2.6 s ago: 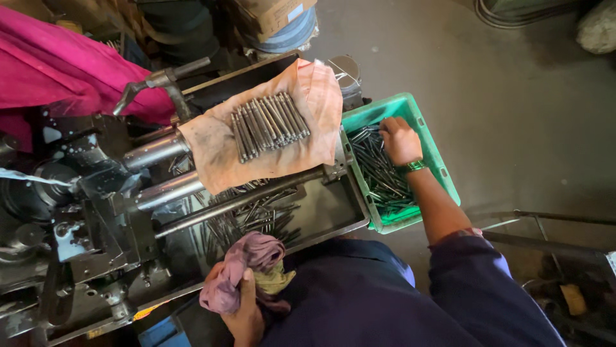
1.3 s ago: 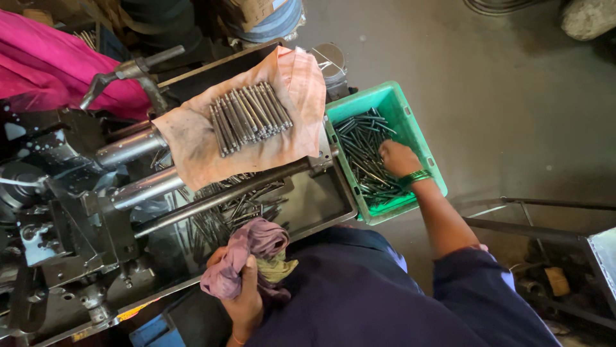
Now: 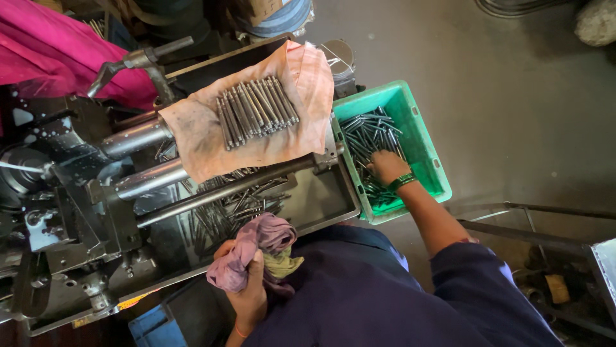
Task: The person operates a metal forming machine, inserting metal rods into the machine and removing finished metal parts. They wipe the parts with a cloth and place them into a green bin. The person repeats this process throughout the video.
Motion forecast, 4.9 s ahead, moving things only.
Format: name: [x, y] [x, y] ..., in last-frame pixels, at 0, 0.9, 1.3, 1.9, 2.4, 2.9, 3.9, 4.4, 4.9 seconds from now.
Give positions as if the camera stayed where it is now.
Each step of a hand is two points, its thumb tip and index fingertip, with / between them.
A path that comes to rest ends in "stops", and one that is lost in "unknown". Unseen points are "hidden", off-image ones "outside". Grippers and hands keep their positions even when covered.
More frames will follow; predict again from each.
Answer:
mauve and yellow wiping rag: [255, 253] [255, 257] [253, 259] [241, 263] [222, 263] [230, 228] [139, 263] [153, 231] [158, 255]
small bunch of metal rods: hidden hidden hidden [359, 71] [326, 34] [352, 102] [150, 236] [150, 236] [154, 252]
left hand: [260, 256]/[247, 250] [258, 260]/[247, 254] [255, 262]/[240, 254] [245, 268]/[226, 260] [228, 261]/[205, 258] [215, 234]/[215, 220] [96, 254]/[144, 211] [172, 250]/[176, 221] [151, 253]/[151, 228]
right hand: [365, 164]/[373, 159] [354, 162]/[358, 158] [359, 168]/[361, 163] [346, 61]/[346, 55] [314, 32]/[314, 22] [363, 74]/[342, 70] [155, 255]/[136, 205] [144, 325]/[119, 282] [231, 208]/[216, 207]

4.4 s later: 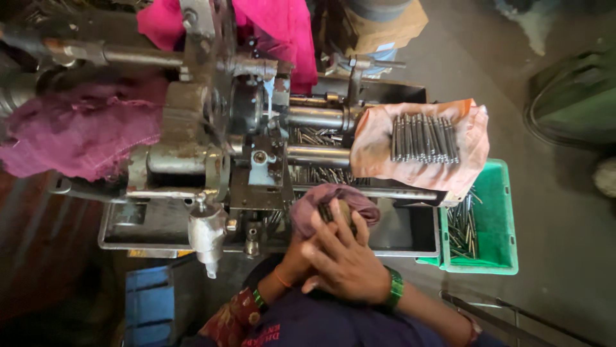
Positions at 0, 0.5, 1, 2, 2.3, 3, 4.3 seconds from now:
mauve and yellow wiping rag: [332, 208] [322, 230] [309, 250] [299, 236] [297, 238] [291, 240] [296, 239]
small bunch of metal rods: [327, 212] [319, 226] hidden hidden hidden hidden hidden
left hand: [332, 230]/[337, 207] [319, 226]/[321, 205] [317, 261]/[312, 248] [281, 250]/[289, 241] [279, 252]/[286, 245] [276, 252]/[280, 246] [280, 248]/[282, 247]
right hand: [307, 287]/[309, 241] [385, 215]/[377, 210] [415, 121]/[427, 118] [267, 106]/[262, 98] [271, 109]/[263, 104] [272, 117]/[276, 111] [284, 114]/[268, 93]

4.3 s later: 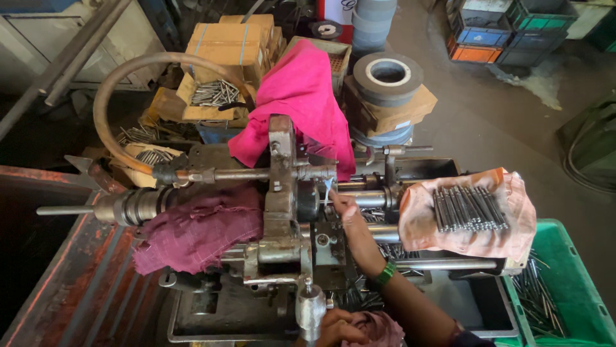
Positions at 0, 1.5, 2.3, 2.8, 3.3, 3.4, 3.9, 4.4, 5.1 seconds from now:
mauve and yellow wiping rag: [373, 329] [427, 305] [405, 295] [416, 290] [429, 295] [432, 298] [443, 306] [440, 318] [437, 333]
small bunch of metal rods: hidden hidden hidden hidden [422, 279] [435, 290] [451, 301] [451, 315] [458, 329]
left hand: [358, 341]/[359, 339] [416, 288]/[434, 274] [402, 277]/[406, 267] [412, 279]/[414, 266] [410, 272]/[421, 259] [418, 275]/[426, 262] [430, 308]/[441, 296] [433, 320]/[443, 293] [437, 327]/[441, 298]
right hand: [353, 205]/[332, 188] outside/[453, 293] [434, 340]/[420, 309] [445, 325]/[448, 282] [457, 307]/[454, 293] [465, 297]/[463, 286] [481, 289]/[482, 281] [480, 297]/[478, 286] [463, 298]/[459, 301]

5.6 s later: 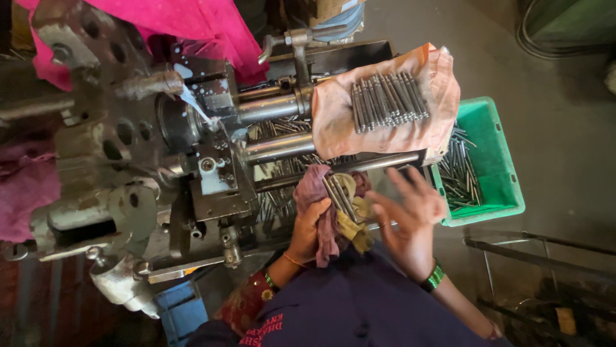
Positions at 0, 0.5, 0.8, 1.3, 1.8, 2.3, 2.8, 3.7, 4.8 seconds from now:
mauve and yellow wiping rag: [331, 208] [330, 211] [329, 211] [323, 206] [311, 203] [320, 208] [319, 208] [323, 211] [306, 210]
small bunch of metal rods: [340, 197] [345, 199] [345, 198] [326, 191] [311, 191] [323, 198] [320, 197] [325, 201] [304, 200]
steel rod: hidden hidden hidden [356, 205] [377, 181] [379, 180] [375, 168] hidden hidden
left hand: [326, 201]/[329, 176] [333, 209]/[334, 194] [334, 210]/[335, 195] [319, 200]/[322, 183] [302, 199]/[314, 187] [315, 206]/[319, 189] [313, 207]/[317, 195] [319, 211]/[320, 198] [309, 205]/[306, 195]
right hand: [374, 210]/[372, 195] [361, 216]/[361, 202] [359, 214]/[361, 200] [363, 215]/[362, 204] [382, 199]/[373, 189] [380, 196]/[370, 187] [374, 194]/[367, 172] [410, 134]/[408, 119] [353, 209]/[349, 197]

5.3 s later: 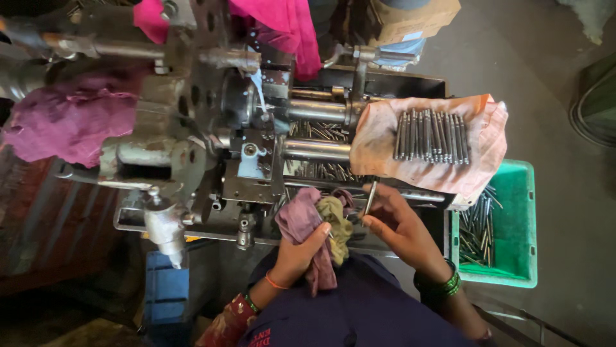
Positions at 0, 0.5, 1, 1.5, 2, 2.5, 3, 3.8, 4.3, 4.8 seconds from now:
mauve and yellow wiping rag: [316, 229] [297, 235] [279, 234] [290, 223] [282, 234] [273, 236] [278, 235] [275, 237] [276, 233] [280, 231]
steel rod: [370, 200] [338, 154] [263, 104] [257, 98] [257, 101] [281, 101] [265, 103] [276, 104] [266, 103] [258, 102]
left hand: [324, 229]/[320, 210] [311, 251]/[307, 226] [278, 251]/[285, 227] [284, 234]/[296, 222] [282, 257]/[288, 234] [279, 265]/[277, 220] [279, 271]/[280, 220] [277, 270]/[279, 221] [275, 252]/[281, 235] [276, 243]/[283, 231]
right hand: [366, 223]/[367, 190] [336, 164]/[334, 150] [268, 106]/[272, 103] [261, 101]/[267, 100] [261, 103]/[261, 97] [295, 104]/[299, 103] [267, 108]/[284, 111] [302, 103]/[295, 96] [288, 111]/[282, 87] [279, 109]/[266, 85]

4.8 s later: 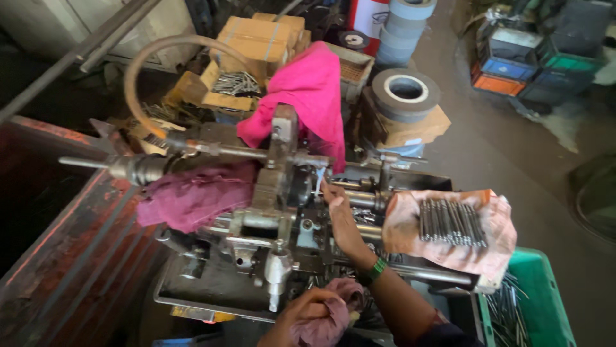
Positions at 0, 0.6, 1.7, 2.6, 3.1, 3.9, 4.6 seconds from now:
mauve and yellow wiping rag: [332, 310] [353, 303] [393, 303] [403, 315] [410, 313] [401, 316] [364, 309]
steel rod: hidden hidden [419, 303] [494, 246] hidden hidden hidden
steel rod: hidden hidden hidden hidden hidden [412, 315] [417, 304]
left hand: [328, 323]/[335, 311] [364, 305]/[360, 285] [407, 308]/[403, 290] [407, 312]/[398, 297] [404, 308]/[401, 290] [397, 313]/[389, 294] [369, 310]/[359, 293]
right hand: [337, 199]/[323, 180] [399, 268]/[392, 254] [426, 316]/[428, 299] [488, 248]/[496, 240] [458, 314]/[452, 308] [428, 329]/[429, 316] [414, 324]/[409, 309]

